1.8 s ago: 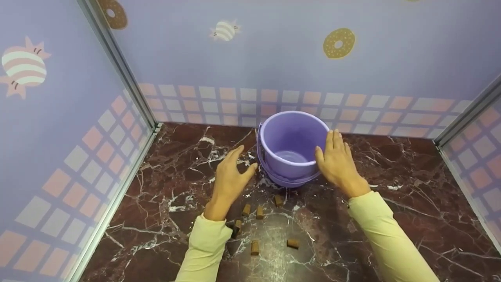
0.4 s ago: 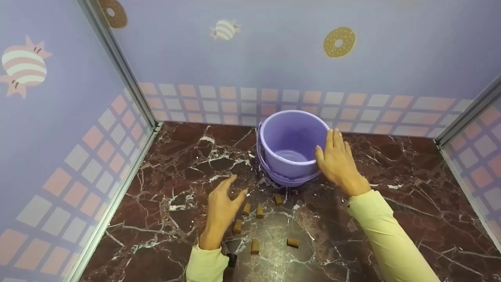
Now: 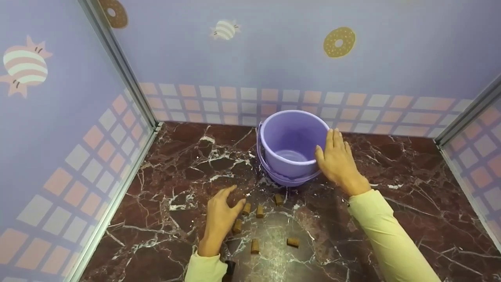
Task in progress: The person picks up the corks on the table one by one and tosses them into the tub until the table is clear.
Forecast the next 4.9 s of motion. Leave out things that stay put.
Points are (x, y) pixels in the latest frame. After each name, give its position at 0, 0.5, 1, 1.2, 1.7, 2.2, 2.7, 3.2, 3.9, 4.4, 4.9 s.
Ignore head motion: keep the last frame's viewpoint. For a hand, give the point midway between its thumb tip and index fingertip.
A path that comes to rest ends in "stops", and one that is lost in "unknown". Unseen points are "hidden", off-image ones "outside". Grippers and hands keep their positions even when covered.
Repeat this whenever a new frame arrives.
brown cork: (237, 226) (237, 226) (237, 226) (237, 226) (237, 226) (238, 224) (237, 223) (237, 223) (237, 212) (239, 199) (246, 184)
left hand: (238, 190) (236, 203) (238, 210) (237, 211) (237, 216) (237, 220) (235, 220) (236, 219) (236, 206) (239, 194) (246, 178)

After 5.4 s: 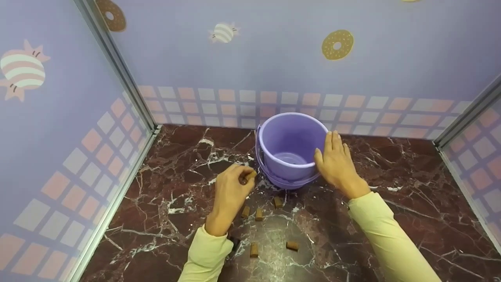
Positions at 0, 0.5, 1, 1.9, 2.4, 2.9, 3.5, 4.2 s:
brown cork: (250, 176) (256, 166) (264, 159) (275, 148) (277, 143) (278, 142) hidden hidden
left hand: (250, 171) (255, 162) (264, 155) (275, 144) (276, 139) stops

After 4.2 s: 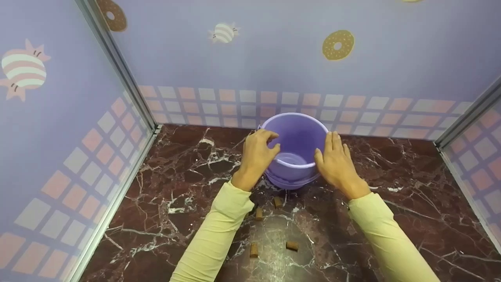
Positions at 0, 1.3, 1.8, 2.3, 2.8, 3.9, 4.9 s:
left hand: (275, 138) (261, 152) (254, 163) (249, 172) (248, 180) (246, 198) (245, 202)

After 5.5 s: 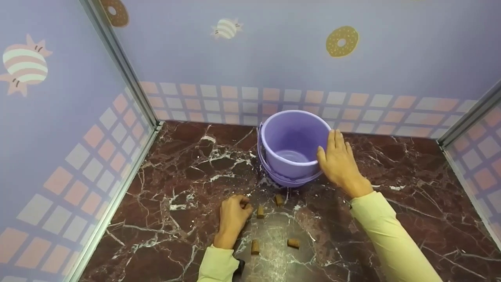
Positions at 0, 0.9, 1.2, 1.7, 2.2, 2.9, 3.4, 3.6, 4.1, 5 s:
brown cork: (247, 206) (246, 203) (246, 200) (248, 195) (249, 188) (252, 176) (255, 168) (255, 164) (258, 158) (270, 145)
left hand: (245, 201) (245, 198) (245, 194) (246, 189) (248, 182) (252, 169) (254, 161) (255, 158) (259, 151) (270, 139)

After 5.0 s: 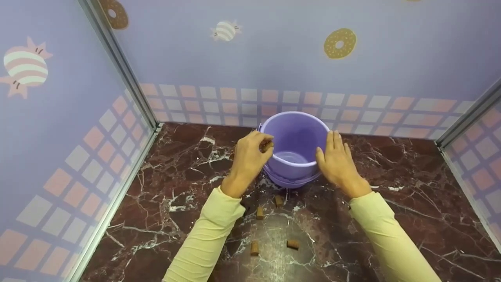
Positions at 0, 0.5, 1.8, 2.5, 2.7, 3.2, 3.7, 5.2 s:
brown cork: (268, 146) (272, 141) (277, 139) (296, 154) stops
left hand: (269, 140) (273, 135) (278, 133) (278, 133) (278, 133) (276, 135) (271, 141) (258, 165)

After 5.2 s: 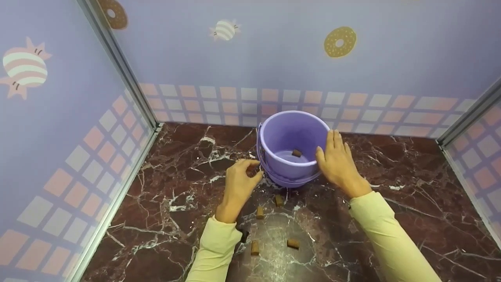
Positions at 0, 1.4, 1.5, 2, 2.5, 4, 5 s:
left hand: (258, 164) (258, 187) (258, 187) (259, 193) (259, 198) (259, 205) (259, 205)

